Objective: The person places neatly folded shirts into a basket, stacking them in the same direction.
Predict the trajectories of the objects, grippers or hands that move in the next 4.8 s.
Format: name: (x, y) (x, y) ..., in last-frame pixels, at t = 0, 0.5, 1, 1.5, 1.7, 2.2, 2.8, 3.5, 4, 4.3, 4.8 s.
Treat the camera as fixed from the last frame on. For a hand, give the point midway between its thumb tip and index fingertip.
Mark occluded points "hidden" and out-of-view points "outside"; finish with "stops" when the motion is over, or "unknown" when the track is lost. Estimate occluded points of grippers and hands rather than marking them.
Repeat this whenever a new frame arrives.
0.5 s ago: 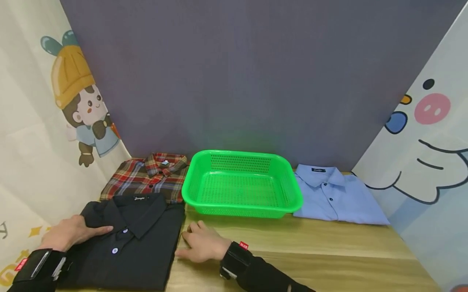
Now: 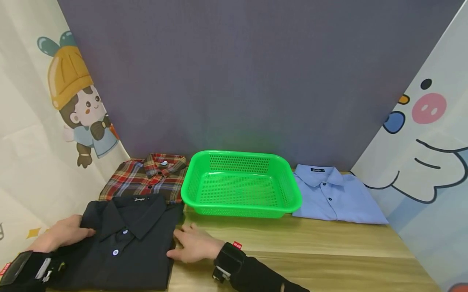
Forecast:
black folded shirt: (118, 241) (118, 240) (115, 229) (124, 206) (137, 198) (166, 187) (195, 176) (224, 170) (237, 169) (238, 171) (241, 174)
right hand: (168, 244) (158, 233) (156, 229) (167, 210) (178, 201) (209, 184) (231, 173) (255, 170) (268, 172) (272, 174) (276, 178)

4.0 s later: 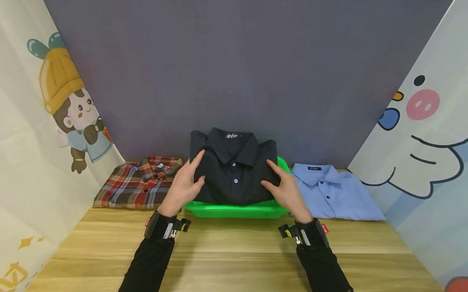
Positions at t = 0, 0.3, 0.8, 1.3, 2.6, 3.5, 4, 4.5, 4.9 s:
black folded shirt: (235, 170) (236, 172) (239, 175) (240, 179) (241, 184) stops
left hand: (205, 165) (208, 169) (210, 173) (212, 179) (213, 182) (210, 185) (209, 195) stops
right hand: (266, 172) (270, 174) (275, 178) (274, 185) (271, 187) (270, 187) (269, 191) stops

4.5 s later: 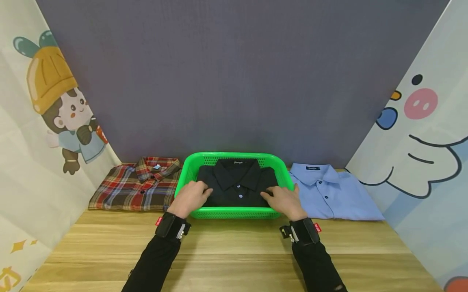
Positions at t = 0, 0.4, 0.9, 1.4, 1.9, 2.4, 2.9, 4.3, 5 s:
left hand: (209, 197) (210, 197) (212, 191) (204, 186) (193, 186) (174, 188) (158, 193) (137, 197) (111, 202)
right hand: (266, 192) (266, 192) (266, 186) (260, 185) (257, 184) (241, 191) (215, 204) (165, 227) (166, 220)

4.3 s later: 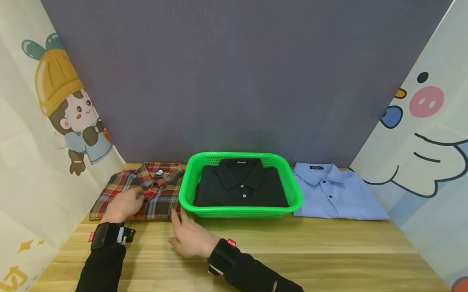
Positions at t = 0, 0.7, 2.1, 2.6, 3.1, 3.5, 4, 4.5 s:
red plaid folded shirt: (140, 192) (143, 193) (143, 207) (139, 204) (142, 188) (151, 183) (163, 177) (182, 174)
left hand: (142, 196) (116, 201) unknown
right hand: (169, 226) (170, 220) (166, 213) (154, 212) (158, 197) (167, 190) (187, 183) (211, 175)

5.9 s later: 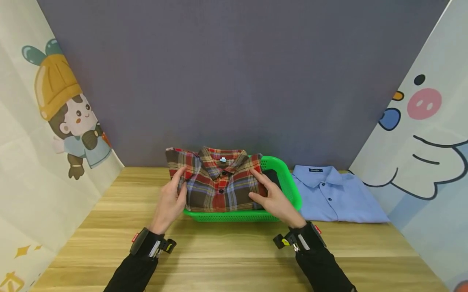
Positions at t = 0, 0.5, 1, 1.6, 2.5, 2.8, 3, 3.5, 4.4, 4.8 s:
red plaid folded shirt: (219, 182) (226, 181) (230, 182) (236, 179) (240, 180) (241, 180) (241, 180) (241, 182) (241, 185) (241, 188)
left hand: (187, 175) (196, 179) (202, 179) (209, 178) (213, 181) (214, 181) (214, 181) (215, 183) (214, 184) (211, 184)
right hand: (252, 181) (258, 182) (263, 184) (269, 184) (273, 183) unknown

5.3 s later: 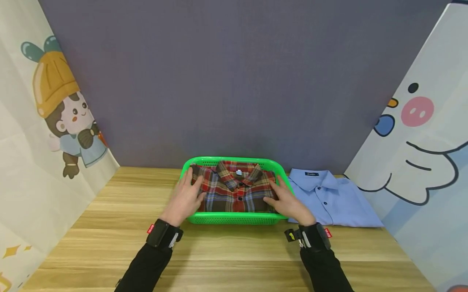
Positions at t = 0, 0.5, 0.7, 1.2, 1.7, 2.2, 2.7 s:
left hand: (206, 186) (208, 189) (209, 191) (209, 197) (231, 192) (266, 205) (296, 227)
right hand: (269, 190) (264, 193) (263, 194) (264, 191) (284, 184) (322, 188) (362, 207)

